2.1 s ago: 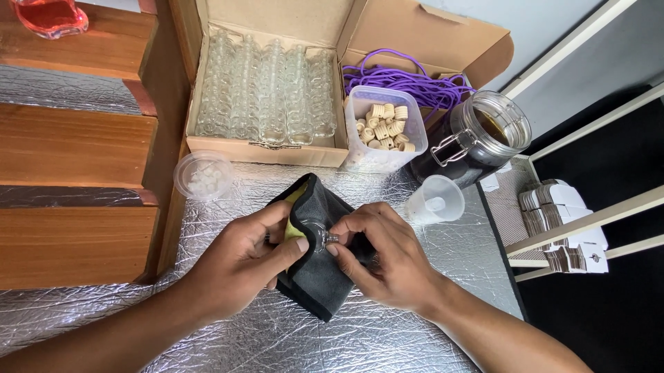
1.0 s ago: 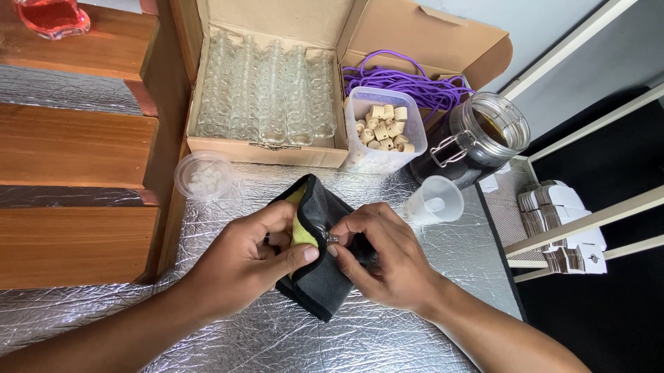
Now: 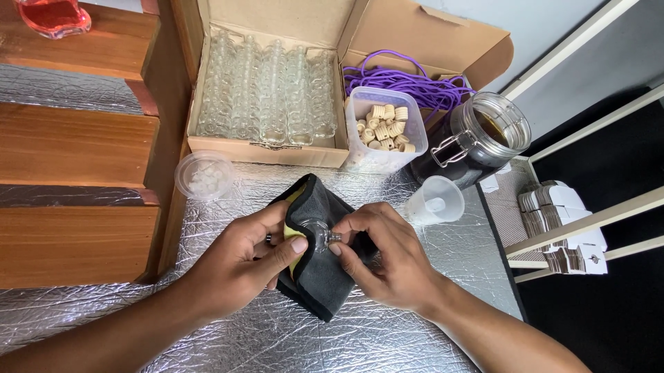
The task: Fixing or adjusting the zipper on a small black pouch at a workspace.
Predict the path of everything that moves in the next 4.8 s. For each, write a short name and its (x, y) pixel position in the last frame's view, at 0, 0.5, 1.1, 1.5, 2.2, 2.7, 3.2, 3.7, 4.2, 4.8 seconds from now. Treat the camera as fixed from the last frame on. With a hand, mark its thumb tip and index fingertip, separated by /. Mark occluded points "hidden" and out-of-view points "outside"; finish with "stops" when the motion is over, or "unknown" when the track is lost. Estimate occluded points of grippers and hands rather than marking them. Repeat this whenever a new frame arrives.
left hand: (305, 245)/(321, 216) (306, 236)/(322, 212) (308, 241)/(321, 208) (308, 246)/(322, 220) (309, 241)/(320, 208) (314, 259)/(322, 237) (303, 237)/(317, 203) (313, 252)/(327, 223) (305, 250)/(326, 216) (310, 254)/(325, 230)

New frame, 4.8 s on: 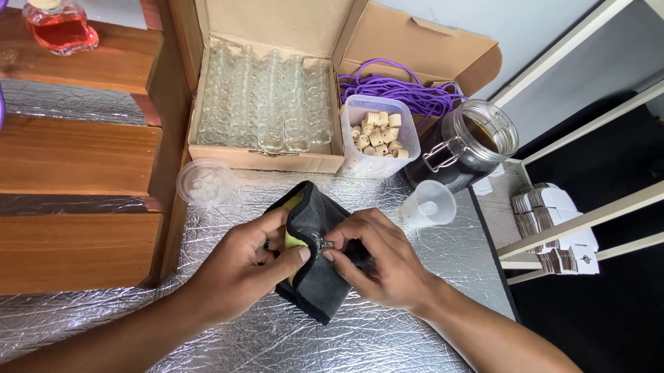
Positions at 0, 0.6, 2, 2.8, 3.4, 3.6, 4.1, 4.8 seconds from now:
left hand: (307, 256)/(322, 233) (310, 254)/(324, 228) (308, 256)/(319, 235) (307, 248)/(317, 216) (308, 251)/(319, 213) (309, 251)/(322, 219) (305, 239)/(320, 215) (310, 257)/(322, 243)

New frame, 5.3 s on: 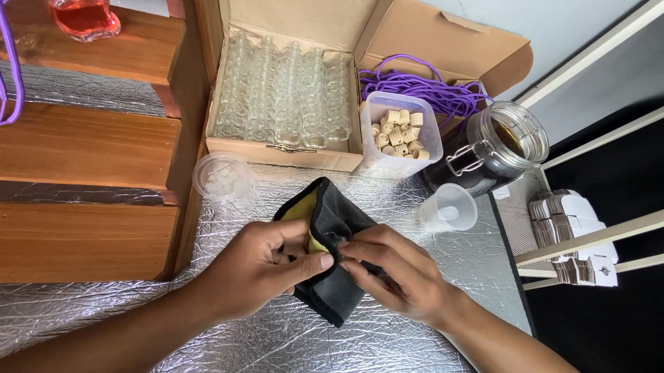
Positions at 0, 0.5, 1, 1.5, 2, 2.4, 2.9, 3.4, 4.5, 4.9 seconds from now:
left hand: (328, 261)/(338, 258) (325, 254)/(339, 250) (326, 253)/(341, 250) (328, 263)/(342, 257) (326, 253)/(337, 254) (328, 256)/(336, 260) (331, 265)/(326, 271) (326, 255)/(328, 266) (319, 252)/(330, 258) (331, 272)/(341, 251)

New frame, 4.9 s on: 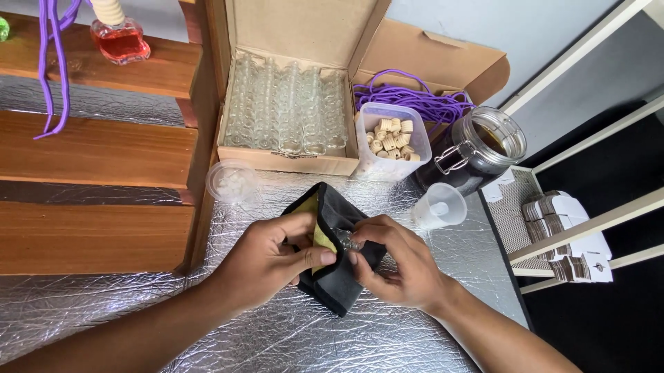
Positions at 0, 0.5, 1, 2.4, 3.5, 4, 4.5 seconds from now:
small clear glass bottle: (347, 239) (339, 236) (338, 222) (342, 235) (342, 232) (345, 236) (340, 230)
left hand: (333, 260)/(342, 242) (331, 250)/(332, 227) (324, 246)/(335, 227) (324, 241)/(333, 220) (319, 234)/(334, 235) (325, 241)/(334, 232) (327, 243)/(337, 227)
right hand: (353, 259)/(355, 243) (352, 250)/(356, 249) (354, 242)/(358, 247) stops

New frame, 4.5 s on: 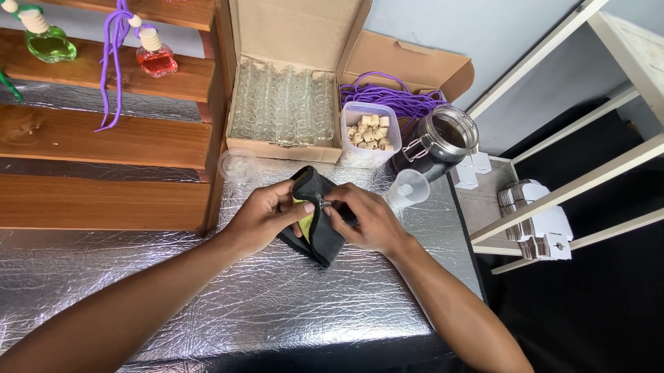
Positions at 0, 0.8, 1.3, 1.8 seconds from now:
black and yellow cloth: (314, 217) (317, 215) (317, 210) (317, 203)
small clear glass bottle: (322, 202) (330, 198) (325, 189) (330, 180)
left hand: (310, 210)/(318, 198) (320, 190)/(319, 194) (311, 187)/(317, 179) (314, 179)/(319, 185)
right hand: (330, 210)/(328, 203) (329, 205)/(329, 198) (326, 194)/(325, 186) (333, 186)/(330, 178)

